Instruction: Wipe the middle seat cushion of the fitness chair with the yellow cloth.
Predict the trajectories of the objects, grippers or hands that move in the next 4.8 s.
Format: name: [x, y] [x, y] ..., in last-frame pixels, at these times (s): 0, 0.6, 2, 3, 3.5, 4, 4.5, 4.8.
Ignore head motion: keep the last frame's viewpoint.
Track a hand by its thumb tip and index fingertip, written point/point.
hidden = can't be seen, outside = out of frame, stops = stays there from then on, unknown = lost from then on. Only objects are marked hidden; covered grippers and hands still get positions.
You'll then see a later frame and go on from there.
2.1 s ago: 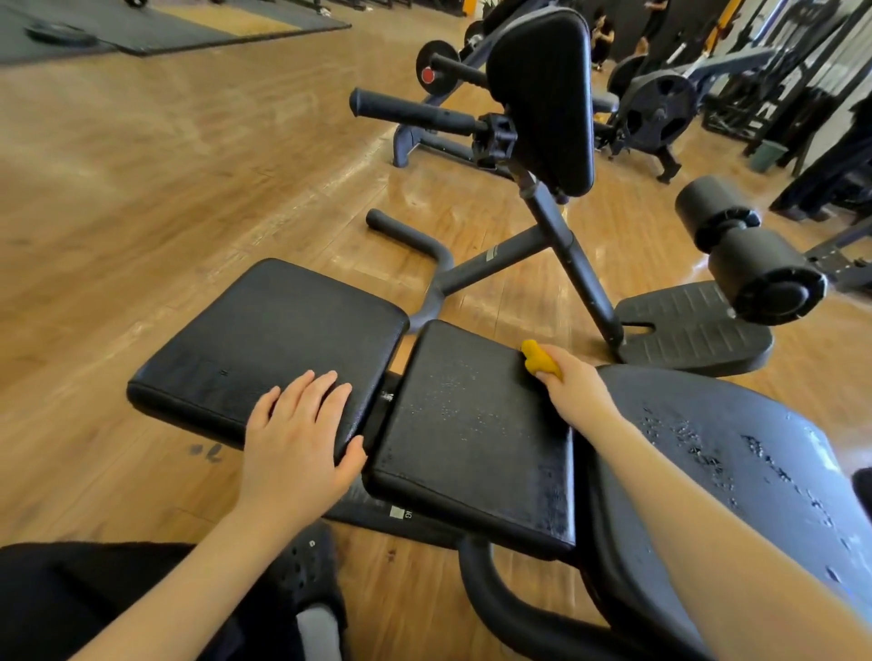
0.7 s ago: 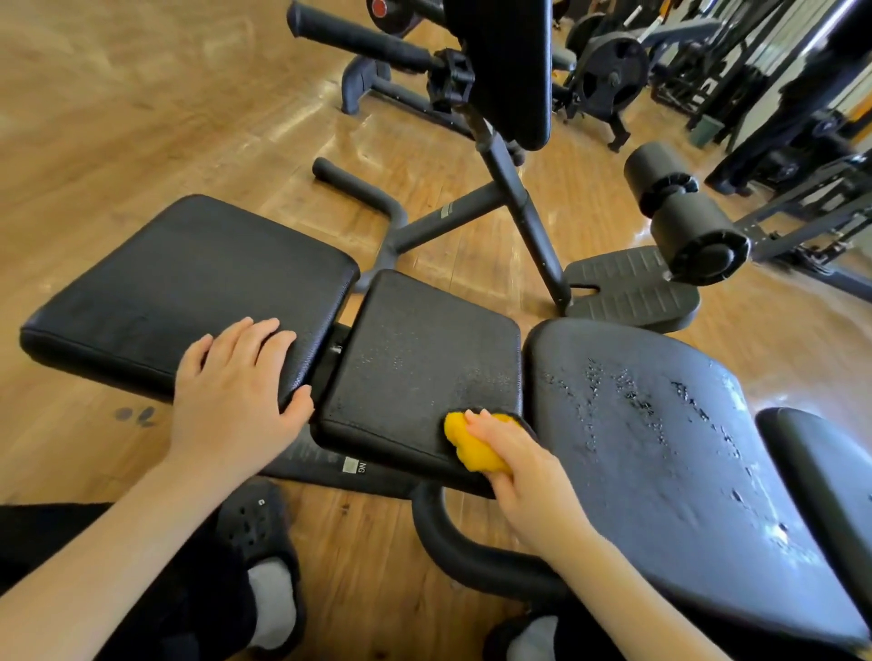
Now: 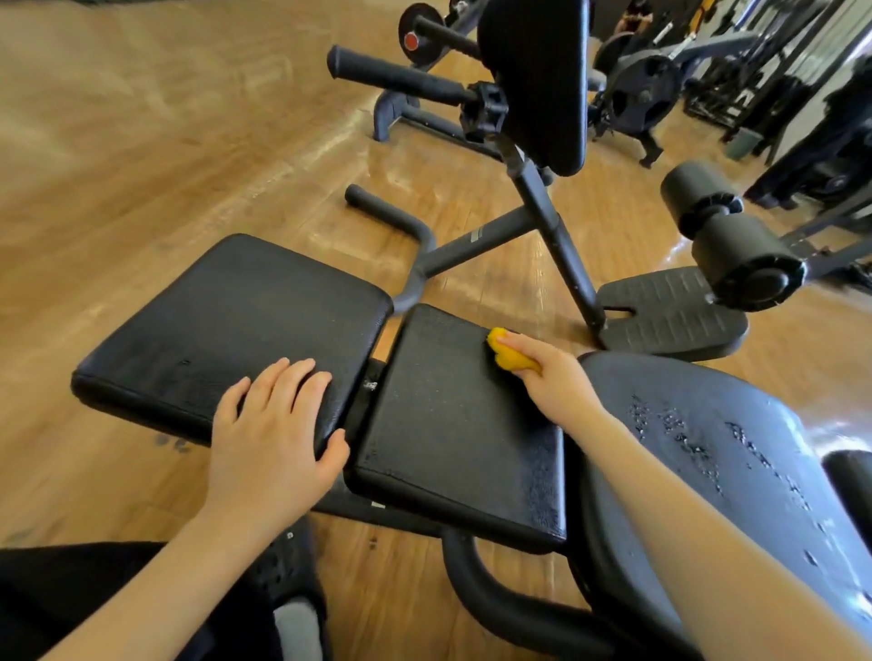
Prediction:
yellow cloth: [510, 352] [444, 369] [399, 419] [434, 487] [404, 476] [538, 529] [435, 495] [589, 506]
right hand: [512, 363]/[495, 340] [453, 379]/[432, 345] [377, 436]/[375, 385] [422, 527]/[408, 465] [377, 510]/[360, 455] [517, 545]/[494, 496] [438, 526]/[401, 472] [569, 509]/[578, 447]

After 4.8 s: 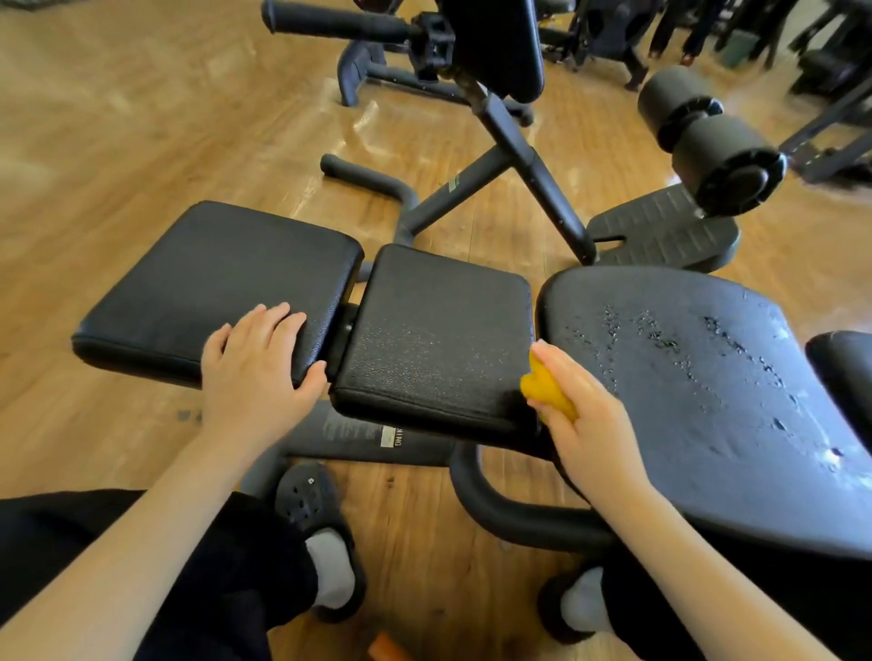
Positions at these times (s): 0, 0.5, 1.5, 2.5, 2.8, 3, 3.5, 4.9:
yellow cloth: [546, 387] [358, 351] [372, 254] [340, 364] [366, 280] [388, 239] [483, 257] [562, 388]
right hand: [531, 394]/[530, 337] [340, 371]/[326, 344] [361, 267]/[358, 257] [324, 390]/[316, 375] [351, 292]/[344, 278] [373, 249]/[371, 234] [461, 257]/[470, 258] [541, 361]/[543, 404]

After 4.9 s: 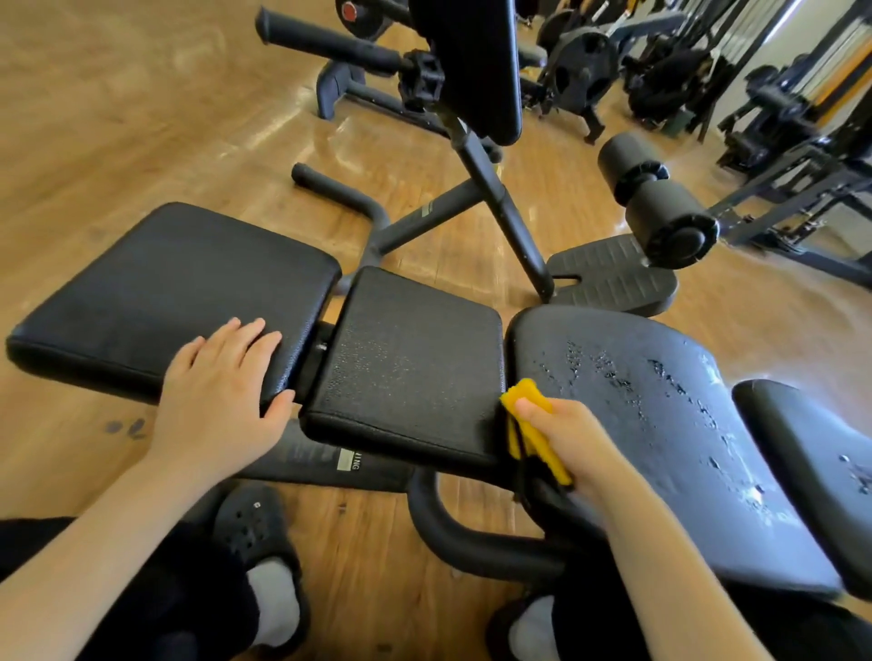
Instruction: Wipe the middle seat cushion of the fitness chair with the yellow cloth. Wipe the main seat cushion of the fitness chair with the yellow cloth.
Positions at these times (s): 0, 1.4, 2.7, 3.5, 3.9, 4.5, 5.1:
yellow cloth: [531, 425] [456, 369] [540, 312] [554, 386] [531, 306] [563, 468] [584, 307]
left hand: [284, 395]/[266, 344] [277, 394]/[265, 340] [489, 378]/[466, 343] [489, 374]/[475, 326] [488, 375]/[469, 333] [481, 376]/[469, 331] [486, 380]/[464, 345]
right hand: [514, 397]/[513, 439] [454, 378]/[463, 340] [536, 319]/[532, 293] [550, 392]/[534, 361] [525, 313]/[524, 298] [560, 484]/[539, 444] [582, 313]/[570, 299]

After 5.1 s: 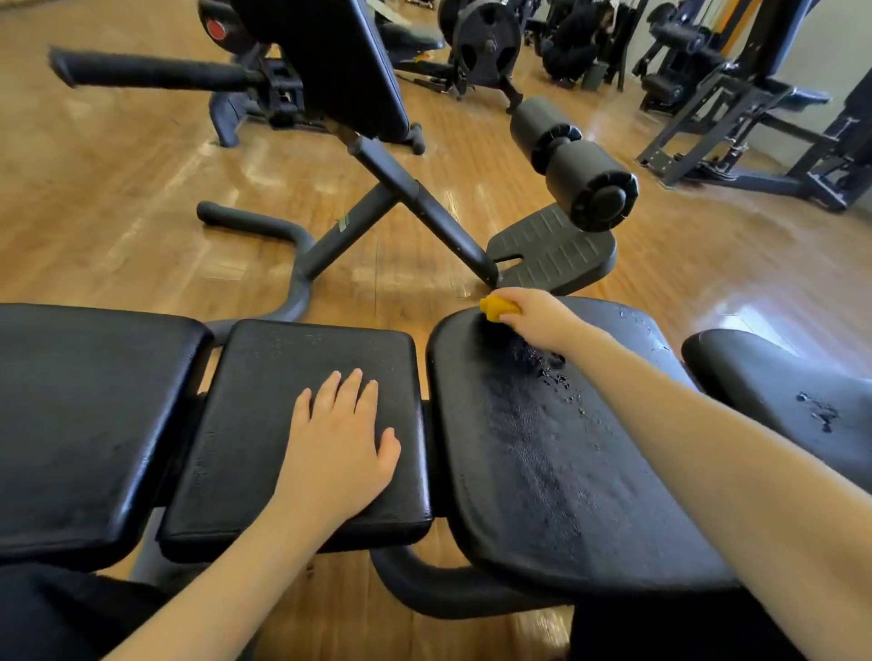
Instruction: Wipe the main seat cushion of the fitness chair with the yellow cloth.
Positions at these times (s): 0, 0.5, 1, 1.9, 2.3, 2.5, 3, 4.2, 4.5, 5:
yellow cloth: [499, 308] [505, 385] [548, 492] [504, 308] [503, 353] [518, 419] [565, 531] [518, 309] [526, 344] [590, 502]
left hand: [391, 428]/[369, 388] [381, 427]/[363, 380] [383, 415]/[365, 370] [383, 433]/[365, 391] [384, 420]/[368, 373] [381, 422]/[367, 375] [388, 425]/[373, 378] [385, 429]/[370, 386] [379, 424]/[362, 387] [384, 424]/[371, 380]
right hand: [497, 316]/[485, 302] [489, 404]/[487, 362] [540, 505]/[518, 461] [500, 314]/[494, 298] [500, 362]/[492, 337] [512, 427]/[497, 396] [556, 546]/[532, 493] [514, 313]/[513, 295] [521, 352]/[525, 324] [582, 516]/[566, 466]

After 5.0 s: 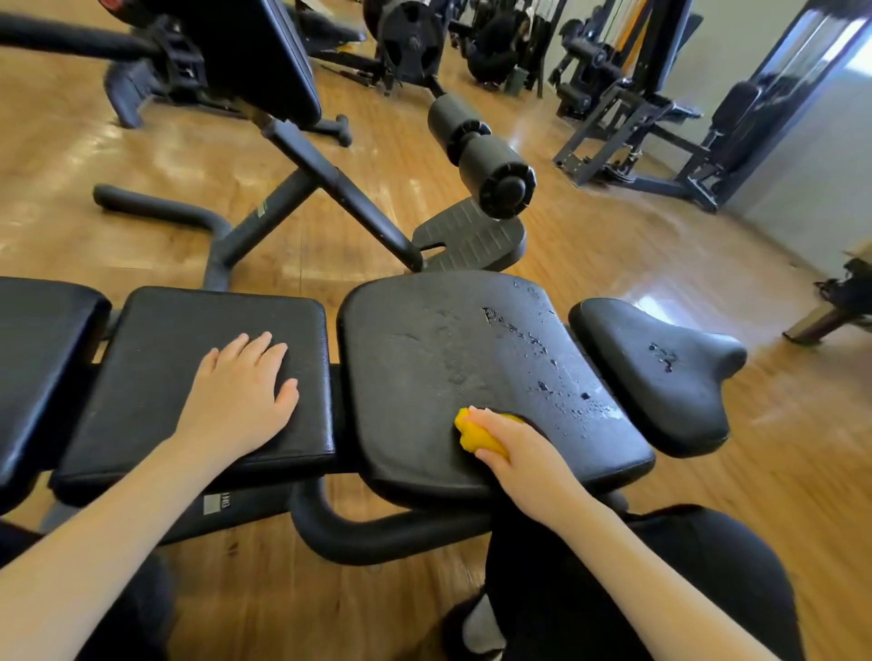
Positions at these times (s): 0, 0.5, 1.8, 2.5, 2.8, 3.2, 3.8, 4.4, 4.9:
yellow cloth: [478, 432] [491, 444] [479, 327] [534, 432] [519, 355] [503, 280] [525, 328] [580, 442] [545, 346]
left hand: [292, 377]/[280, 340] [291, 382]/[280, 345] [286, 384]/[268, 367] [286, 387]/[277, 349] [289, 386]/[271, 365] [298, 378]/[277, 363] [288, 380]/[267, 365] [287, 379]/[278, 344] [312, 393]/[287, 361]
right hand: [471, 444]/[460, 405] [482, 460]/[468, 419] [472, 336]/[473, 312] [524, 448]/[513, 410] [514, 369]/[510, 342] [498, 288]/[498, 271] [518, 338]/[516, 318] [574, 458]/[559, 422] [540, 356]/[534, 335]

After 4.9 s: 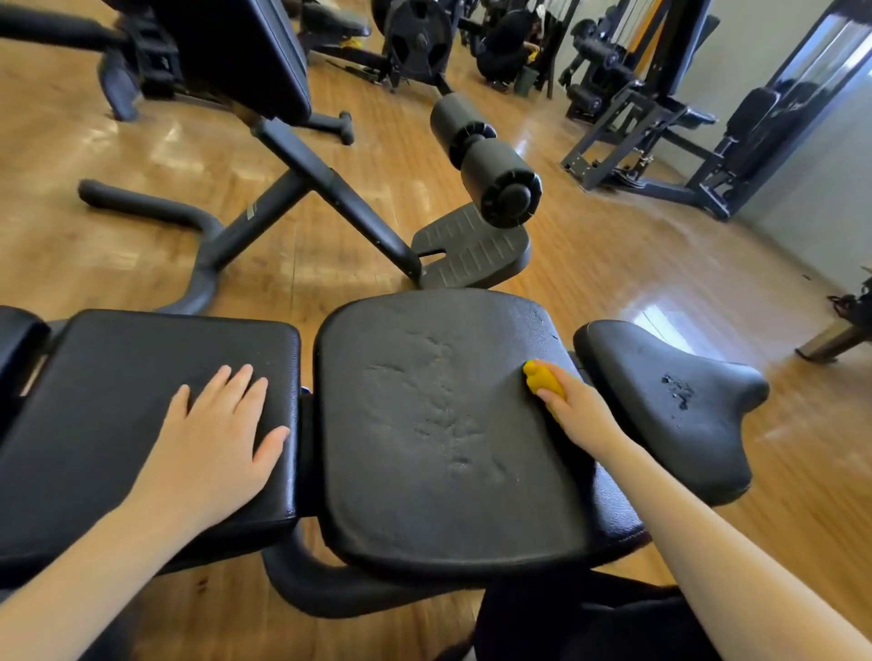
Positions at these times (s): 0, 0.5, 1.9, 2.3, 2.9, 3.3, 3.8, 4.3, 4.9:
yellow cloth: [542, 379] [522, 300] [584, 409] [542, 309] [374, 305] [360, 313] [563, 338] [459, 318] [326, 381]
left hand: [275, 432]/[249, 394] [283, 428]/[253, 396] [276, 441]/[257, 396] [281, 430]/[255, 402] [277, 430]/[256, 403] [271, 430]/[253, 403] [272, 428]/[251, 400] [279, 429]/[256, 403] [285, 419]/[270, 362]
right hand: [536, 390]/[530, 365] [515, 309]/[511, 294] [572, 418]/[565, 398] [531, 312]/[531, 309] [367, 307]/[365, 293] [358, 325]/[355, 299] [553, 343]/[557, 337] [452, 331]/[457, 305] [331, 393]/[315, 357]

